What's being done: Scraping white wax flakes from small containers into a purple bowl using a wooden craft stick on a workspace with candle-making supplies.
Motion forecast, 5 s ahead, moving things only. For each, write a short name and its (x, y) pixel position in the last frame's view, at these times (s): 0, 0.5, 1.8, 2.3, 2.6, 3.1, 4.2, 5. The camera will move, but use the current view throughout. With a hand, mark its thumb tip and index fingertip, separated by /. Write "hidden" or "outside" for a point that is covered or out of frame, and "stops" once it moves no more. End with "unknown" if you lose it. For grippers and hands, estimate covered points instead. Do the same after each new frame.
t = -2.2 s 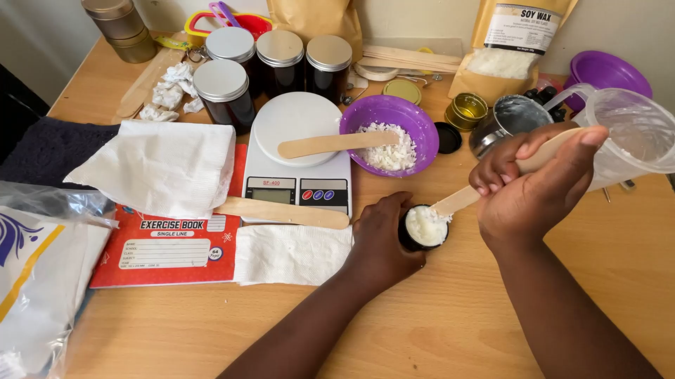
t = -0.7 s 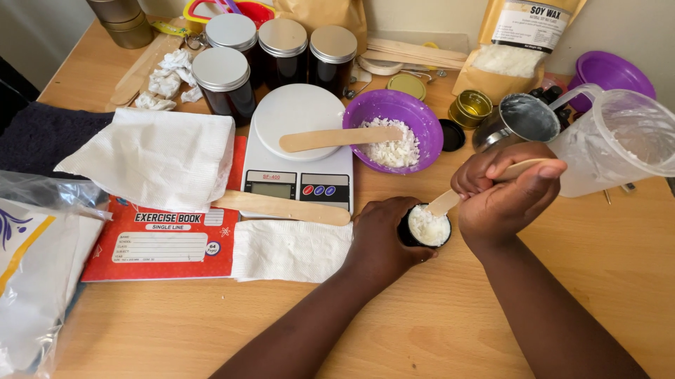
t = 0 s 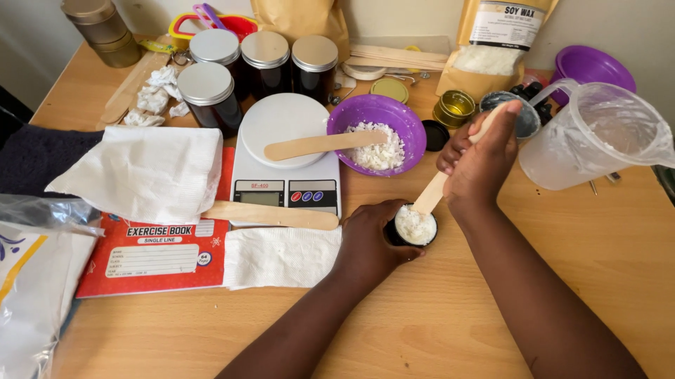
small black tin of white wax: (413, 226) (421, 218) (389, 113) (394, 108) (389, 105) (387, 110) stops
wide wooden craft stick: (460, 158) (502, 150) (489, 113) (470, 130) (456, 142) (449, 149) (467, 132) (498, 105)
left hand: (419, 253)/(410, 205) (426, 250)/(417, 192) (358, 125)/(401, 85) (364, 125)/(404, 89) (359, 120)/(394, 86) (358, 123)/(393, 88) (355, 132)/(388, 84) (358, 131)/(390, 96)
right hand: (519, 103)/(475, 132) (549, 88)/(529, 114) (491, 105)/(476, 110) (456, 120)/(452, 127) (440, 140)/(443, 141) (431, 145)/(427, 149) (437, 132)/(455, 128) (487, 87)/(481, 94)

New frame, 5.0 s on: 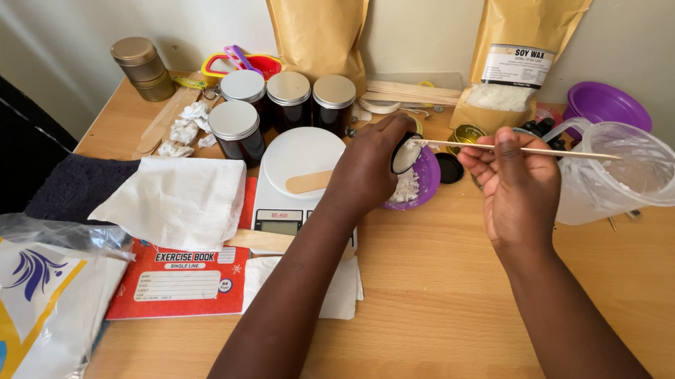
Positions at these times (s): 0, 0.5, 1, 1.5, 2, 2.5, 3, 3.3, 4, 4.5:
small black tin of white wax: (406, 153) (409, 155) (401, 150) (409, 148) (402, 146) (398, 144) (399, 143) (405, 144) (406, 143) (389, 190)
wide wooden craft stick: (517, 149) (514, 157) (499, 160) (505, 158) (471, 186) (474, 191) (483, 176) (505, 166) (500, 160) (478, 179)
left hand: (380, 167)/(411, 137) (378, 162)/(421, 136) (370, 156)/(413, 128) (383, 162)/(421, 124) (381, 163)/(407, 126) (387, 168)/(399, 118) (385, 166)/(402, 118) (390, 163)/(411, 119) (373, 159)/(414, 117) (398, 220)/(375, 171)
right hand: (506, 133)/(500, 138) (488, 142)/(488, 148) (479, 147)/(478, 155) (495, 142)/(495, 147) (444, 176)/(458, 176) (447, 183)/(462, 190) (452, 169)/(475, 166) (465, 159)/(485, 158) (474, 149)/(475, 153) (497, 169)/(483, 164)

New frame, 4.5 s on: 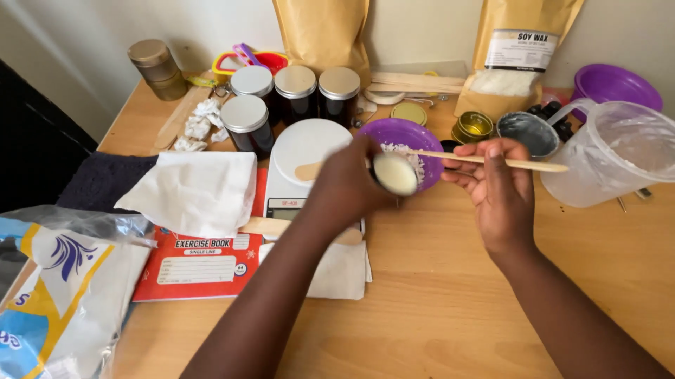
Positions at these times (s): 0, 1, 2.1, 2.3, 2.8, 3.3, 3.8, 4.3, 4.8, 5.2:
small black tin of white wax: (393, 174) (423, 266) (423, 266) (423, 266) (423, 266) (423, 266) (423, 266) (421, 263) (419, 256) (415, 255)
wide wooden craft stick: (480, 159) (474, 184) (490, 175) (482, 168) (443, 187) (483, 178) (539, 176) (500, 202) (547, 184) (571, 173)
wide wooden craft stick: (309, 172) (347, 163) (341, 164) (351, 169) (348, 172) (354, 165) stops
left hand: (403, 202)/(379, 156) (316, 162)/(331, 160) (305, 170)/(319, 162) (314, 170)/(329, 165) (318, 172)/(331, 168) (319, 161)/(329, 169) (358, 207)/(338, 197) (417, 292)/(421, 245) (433, 278)/(417, 225) (430, 273)/(430, 274)
right hand: (498, 148)/(485, 145) (483, 184)/(471, 176) (498, 171)/(482, 165) (486, 174)/(483, 153) (437, 196)/(430, 184) (489, 178)/(493, 171) (585, 162)/(573, 159) (522, 177)/(512, 175) (593, 158)/(589, 159) (624, 150)/(621, 157)

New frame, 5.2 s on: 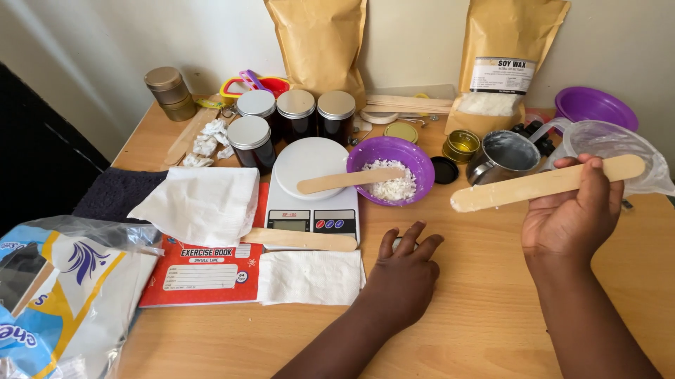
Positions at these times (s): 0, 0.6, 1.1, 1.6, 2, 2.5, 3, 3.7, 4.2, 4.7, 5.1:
small black tin of white wax: (402, 246) (402, 246) (402, 246) (402, 246) (402, 246) (402, 246) (420, 261) (411, 260) stops
wide wooden craft stick: (547, 183) (538, 186) (539, 187) (536, 188) (533, 188) (504, 196) (466, 222) (463, 225) (449, 220) (442, 204) (439, 202)
left hand: (423, 280)/(423, 282) (379, 177)/(390, 170) (401, 173)/(387, 180) (387, 188)/(391, 174) (375, 181)/(390, 171) (404, 296)/(392, 223) (429, 292)/(413, 241) (433, 289)/(420, 246) stops
right hand: (592, 162)/(590, 168) (582, 166)/(576, 168) (579, 167)/(578, 169) (577, 167)/(573, 170) (572, 168)/(569, 169) (533, 170)/(531, 170) (497, 190)/(474, 186) (518, 208)/(483, 221) (500, 196)/(466, 209) (478, 160)/(452, 187) (471, 145)/(449, 175)

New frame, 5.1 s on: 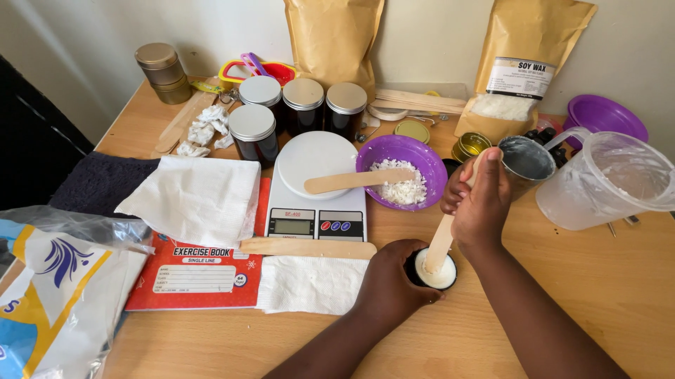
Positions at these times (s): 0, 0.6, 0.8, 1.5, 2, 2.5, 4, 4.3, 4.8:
wide wooden craft stick: (458, 210) (453, 213) (454, 216) (496, 202) (498, 207) (487, 226) (462, 209) stops
left hand: (443, 300)/(435, 257) (444, 302)/(439, 257) (442, 302)/(438, 260) (444, 311)/(419, 239) (447, 293)/(429, 249) (444, 296)/(425, 248) (444, 295)/(430, 256) (445, 296)/(431, 254) (444, 294)/(427, 247)
right hand: (498, 151)/(469, 182) (483, 145)/(464, 178) (486, 150)/(467, 179) (567, 141)/(524, 171) (565, 161)/(512, 189) (538, 210)/(492, 220) (509, 159)/(475, 186) (499, 149)/(469, 179) (497, 147)/(471, 172)

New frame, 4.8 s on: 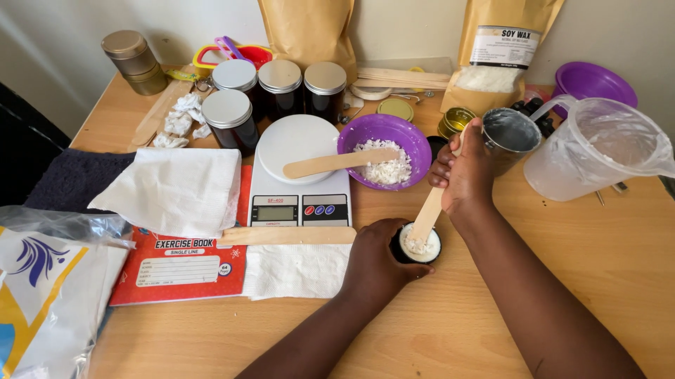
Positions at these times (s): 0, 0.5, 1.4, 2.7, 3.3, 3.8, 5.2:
wide wooden craft stick: (443, 184) (466, 170) (461, 188) (447, 178) (466, 170) (473, 170) (452, 186)
left hand: (429, 271)/(412, 226) (425, 279)/(402, 225) (427, 264)/(406, 226) (426, 266)/(407, 225) (422, 265)/(409, 220) (430, 265)/(406, 221) (421, 257)/(408, 217)
right hand: (479, 120)/(454, 147) (526, 102)/(481, 138) (512, 156)/(463, 176) (485, 117)/(456, 146) (525, 108)/(482, 139) (533, 120)/(486, 153) (493, 161)/(451, 177)

